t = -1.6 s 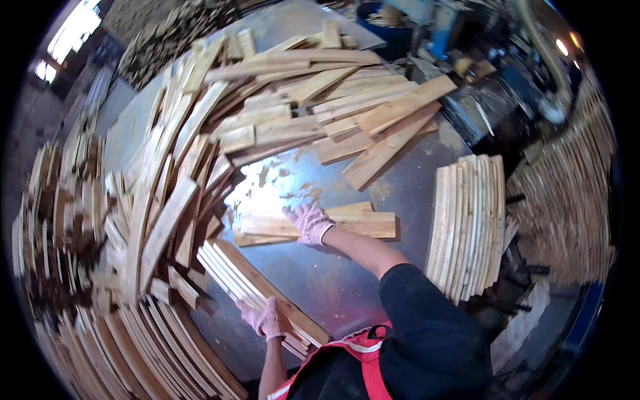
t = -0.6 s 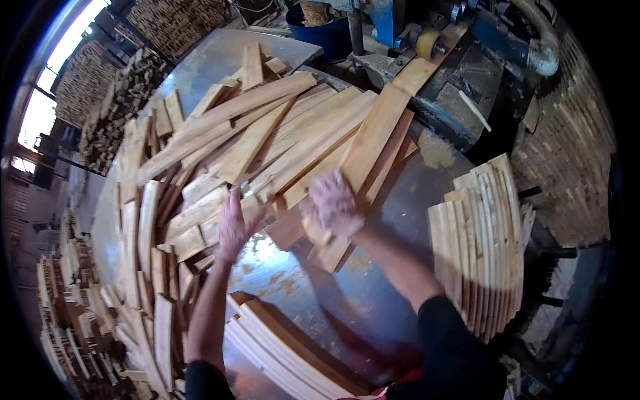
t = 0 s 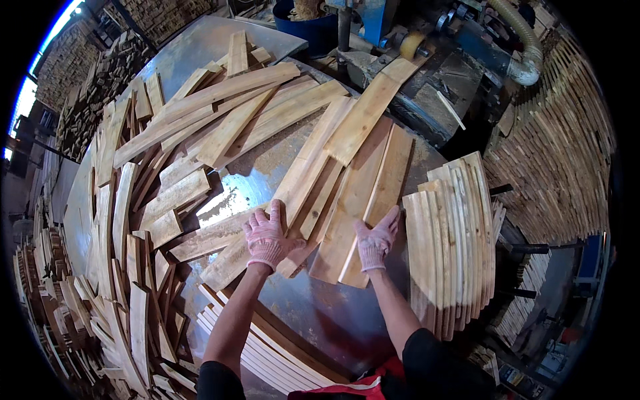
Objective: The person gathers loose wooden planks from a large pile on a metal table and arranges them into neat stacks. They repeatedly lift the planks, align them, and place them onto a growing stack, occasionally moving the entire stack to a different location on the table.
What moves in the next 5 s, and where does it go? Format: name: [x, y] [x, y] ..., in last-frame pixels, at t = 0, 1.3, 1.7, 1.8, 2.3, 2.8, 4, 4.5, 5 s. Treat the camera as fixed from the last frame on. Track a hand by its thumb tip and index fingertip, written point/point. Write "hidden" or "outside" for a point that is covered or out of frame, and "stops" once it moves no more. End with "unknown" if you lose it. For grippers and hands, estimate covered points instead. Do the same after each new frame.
pair of tan wooden planks: [378, 205] [374, 250] [309, 316] [290, 342] hidden hidden hidden hidden hidden
pale wooden plank: [300, 180] [225, 358] [249, 368] hidden hidden hidden hidden hidden hidden
short tan wooden plank: [362, 118] [362, 118] [362, 118] [362, 118] [327, 208] [350, 222] [314, 326] hidden hidden
long wide wooden plank: hidden [243, 267] [243, 267] [243, 267] [242, 246] [242, 220] [230, 364] hidden hidden
reddish wooden plank: [348, 205] [348, 205] [348, 205] [348, 205] [348, 205] [332, 249] [292, 331] hidden hidden
knotted wooden plank: hidden [347, 127] [347, 127] [347, 127] [347, 127] [347, 127] [347, 127] [262, 215] [260, 226]
short brownish wooden plank: hidden hidden hidden [383, 91] [383, 91] [383, 91] [383, 91] [301, 170] [267, 178]
left hand: [299, 241]/[275, 201] [290, 396]/[270, 388] [291, 390]/[284, 381] [284, 384]/[280, 377] [249, 274]/[221, 245] [255, 236]/[243, 204] [217, 351]/[221, 346] [235, 371]/[239, 378] [190, 300]/[180, 287]
right hand: [358, 222]/[400, 207] [378, 271]/[394, 235] [327, 336]/[333, 309] [307, 349]/[307, 333] [328, 252]/[347, 217] [333, 236]/[358, 199] [312, 341]/[310, 305] [294, 218]/[279, 189] [297, 248]/[295, 215]

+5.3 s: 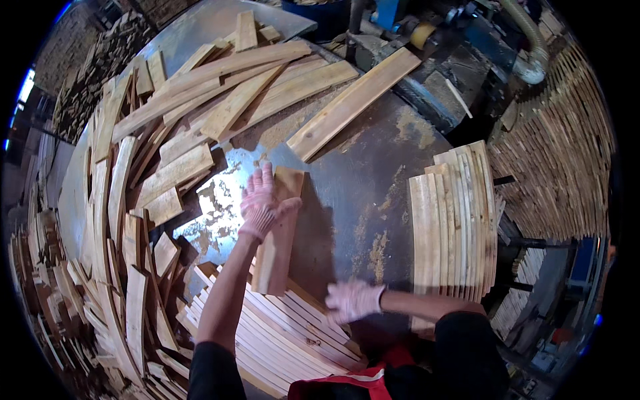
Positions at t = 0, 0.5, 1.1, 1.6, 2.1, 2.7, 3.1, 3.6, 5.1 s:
stack of wooden planks on edge: [275, 335] [275, 335] [269, 340] [276, 332] [275, 337] [275, 337] [275, 337] [274, 331] [263, 326]
short brownish wooden plank: [278, 230] [252, 256] [241, 372] [252, 379] [239, 366] hidden hidden hidden hidden
long tan wooden plank: [353, 104] [324, 139] [288, 331] [298, 315] [330, 297] [326, 318] [329, 288] [338, 283] [338, 283]
short wood-grained plank: hidden hidden hidden hidden hidden [307, 318] [283, 331] [270, 358] [324, 343]
medium wooden plank: hidden hidden hidden hidden [317, 299] [326, 341] [339, 338] [339, 338] hidden
left hand: [296, 203]/[262, 164] [238, 226]/[235, 220] [224, 361]/[226, 361] [231, 373]/[237, 371] [237, 342]/[219, 330] [314, 315]/[293, 301] [265, 335]/[275, 313] [265, 363]/[275, 347] [316, 354]/[321, 342]
right hand: [326, 321]/[333, 301] [336, 137]/[319, 122] [307, 288]/[307, 265] [310, 292]/[312, 269] [318, 284]/[332, 256] [307, 306]/[309, 286] [316, 276]/[322, 265] [342, 344]/[348, 332] [341, 364]/[348, 326]

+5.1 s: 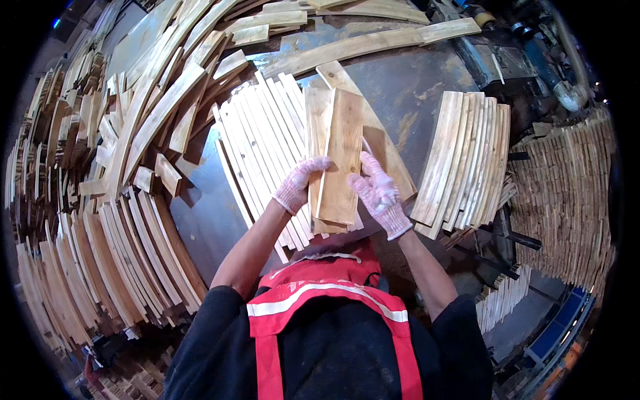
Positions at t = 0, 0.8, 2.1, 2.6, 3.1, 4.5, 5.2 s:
long tan wooden plank: [370, 125] [370, 125] [367, 130] [371, 130] [360, 132] [377, 131] [331, 131]
short wood-grained plank: [340, 157] [312, 147] [426, 133] [512, 178] [505, 210] [498, 211] hidden
medium wooden plank: hidden hidden [336, 123] [351, 121] [345, 115] [362, 115] [312, 114]
left hand: [329, 163]/[335, 162] [291, 121]/[326, 133] [352, 112]/[309, 114] [363, 107]/[323, 99] [341, 96]/[341, 103] [350, 99]/[351, 104] [311, 114]/[303, 114]
right hand: [348, 181]/[366, 155] [350, 156]/[347, 128] [428, 171]/[456, 157] [494, 200]/[514, 209] [490, 216]/[497, 232] [499, 216]/[498, 214] [327, 144]/[335, 113]

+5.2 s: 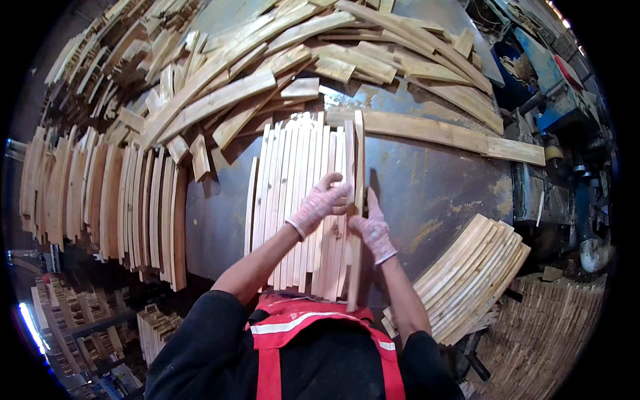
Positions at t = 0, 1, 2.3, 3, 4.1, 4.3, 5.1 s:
stack of wooden planks on edge: [300, 205] [312, 204] [282, 280] [307, 229] [294, 229] [301, 230] [305, 229]
rough-ended wooden plank: hidden hidden hidden hidden [342, 193] [381, 202] hidden
left hand: [347, 188]/[342, 179] [259, 196]/[263, 193] [194, 227]/[218, 217] [255, 226]/[255, 215] [237, 232]/[239, 231] [244, 237]/[246, 237] [260, 233]/[260, 226]
right hand: [349, 216]/[371, 189] [379, 207]/[380, 199] [364, 276]/[373, 258] [360, 252]/[364, 235] [345, 245]/[346, 230] [382, 247]/[382, 237] [373, 222]/[369, 216]

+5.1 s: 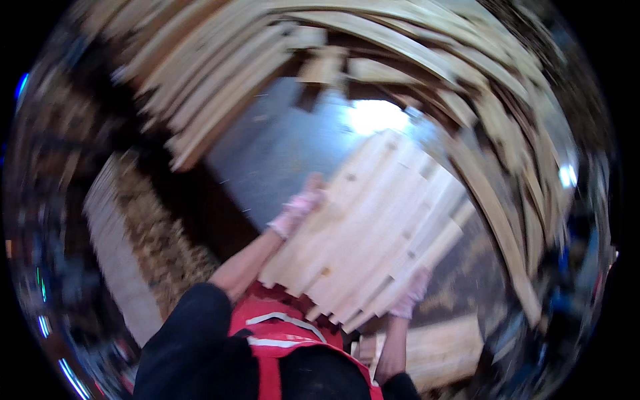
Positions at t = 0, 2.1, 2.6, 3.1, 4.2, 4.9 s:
stack of wooden planks on edge: [365, 225] [227, 367] [220, 359] [200, 387] stops
rough-ended wooden plank: hidden [190, 368] [172, 359] [172, 381] hidden hidden
left hand: [323, 191]/[323, 182] outside [226, 396]/[232, 395] [186, 396]/[190, 399] [202, 387]/[208, 392] [291, 333]/[297, 331]
right hand: [422, 270]/[419, 261] [188, 367]/[190, 358] [172, 363]/[173, 355] [176, 388]/[181, 383] [169, 361]/[165, 356] [274, 392]/[280, 389]

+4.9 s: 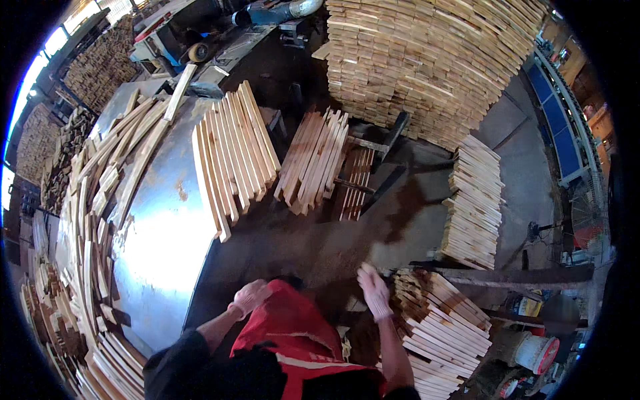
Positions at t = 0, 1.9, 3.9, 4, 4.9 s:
long reddish wooden plank: hidden [123, 191] [108, 198] [111, 206] [120, 260]
light wooden plank: hidden hidden [145, 195] [145, 201] [140, 272]
short pale wooden plank: hidden [105, 112] [105, 112] [105, 112] [178, 129]
left hand: [267, 298]/[267, 292] [141, 201]/[147, 200] [114, 227]/[127, 226] [121, 233]/[132, 232] [144, 279]/[141, 283]
right hand: [364, 273]/[363, 267] [157, 215]/[154, 228] [143, 191]/[148, 194] [144, 197]/[149, 201] [194, 135]/[204, 125]

